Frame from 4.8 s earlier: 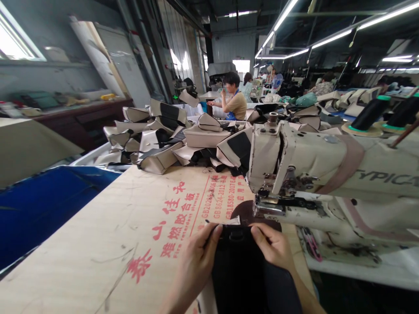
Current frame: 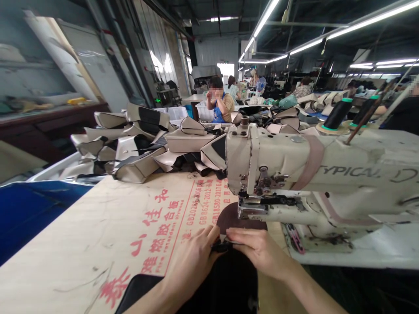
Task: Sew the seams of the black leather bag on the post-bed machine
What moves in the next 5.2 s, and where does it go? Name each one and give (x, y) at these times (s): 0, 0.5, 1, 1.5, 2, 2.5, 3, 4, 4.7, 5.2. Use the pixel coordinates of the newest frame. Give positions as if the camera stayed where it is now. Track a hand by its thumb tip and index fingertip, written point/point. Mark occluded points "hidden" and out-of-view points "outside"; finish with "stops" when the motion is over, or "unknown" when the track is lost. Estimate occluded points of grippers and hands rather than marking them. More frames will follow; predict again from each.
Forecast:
black and beige leather bag: (219, 281) (237, 286) (242, 289) (236, 297) (236, 304) (235, 305) (234, 301) (197, 226) (205, 217) (180, 225)
right hand: (236, 251)/(224, 240) (250, 279)/(239, 275) (257, 280)/(242, 274) (251, 271)/(242, 265) (252, 266)/(246, 269) (249, 260)/(241, 259) (247, 259)/(241, 260) (237, 212)/(227, 221) (243, 204)/(232, 211) (243, 207)/(232, 211)

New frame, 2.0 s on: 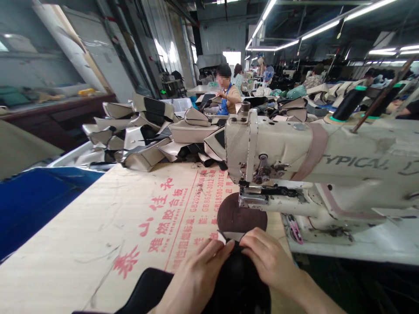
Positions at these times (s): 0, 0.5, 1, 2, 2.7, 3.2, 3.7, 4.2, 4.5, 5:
black and beige leather bag: (230, 281) (229, 282) (228, 278) (197, 211) (204, 203) (180, 209) (180, 203) (184, 195) stops
left hand: (221, 261)/(239, 248) (223, 248)/(237, 240) (228, 243)/(236, 246) unknown
right hand: (247, 250)/(241, 251) (245, 244)/(237, 242) (242, 243)/(238, 243) (236, 200)/(226, 209) (242, 193)/(231, 199) stops

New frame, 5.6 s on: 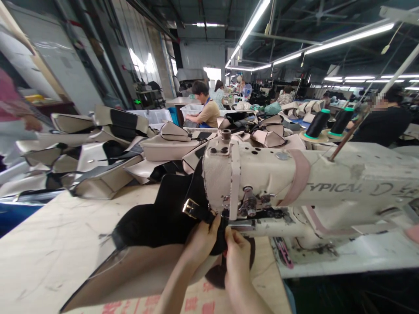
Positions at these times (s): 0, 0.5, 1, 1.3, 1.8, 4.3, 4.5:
black and beige leather bag: (156, 242) (156, 241) (155, 240) (153, 238) (155, 240) (161, 231) (165, 226)
left hand: (218, 217)/(222, 221) (219, 218)/(220, 221) (219, 216)/(220, 220) (219, 215)/(220, 218) (219, 217)/(221, 218) (217, 209)/(221, 210) (217, 212)/(221, 211)
right hand: (225, 227)/(222, 239) (226, 226)/(225, 241) (228, 222)/(226, 242) (316, 229)/(315, 223) (350, 258)/(352, 241) (229, 224)/(228, 240) (238, 230)/(231, 240)

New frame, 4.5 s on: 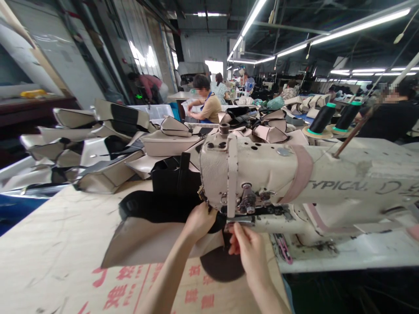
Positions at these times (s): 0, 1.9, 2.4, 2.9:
black and beige leather bag: (165, 222) (138, 243) (123, 266) (119, 263)
left hand: (216, 209)/(221, 207) (177, 221)/(181, 219) (167, 242)/(169, 262) (169, 248)/(167, 252)

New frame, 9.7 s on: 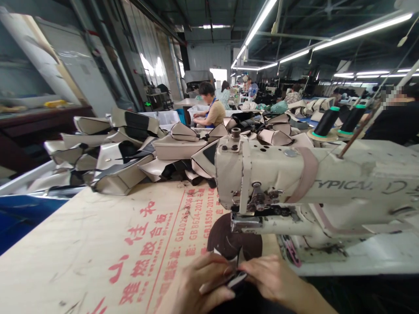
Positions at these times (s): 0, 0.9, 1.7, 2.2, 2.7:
black and beige leather bag: (239, 297) (233, 289) (236, 289) (237, 295) (235, 291)
left hand: (232, 291)/(236, 277) (227, 255)/(223, 267) (207, 281)/(231, 253) (215, 272)/(234, 266) (221, 262)/(231, 268)
right hand: (247, 279)/(238, 278) (241, 262)/(235, 263) (247, 264)/(231, 250) (243, 263)/(234, 261) (243, 261)/(236, 262)

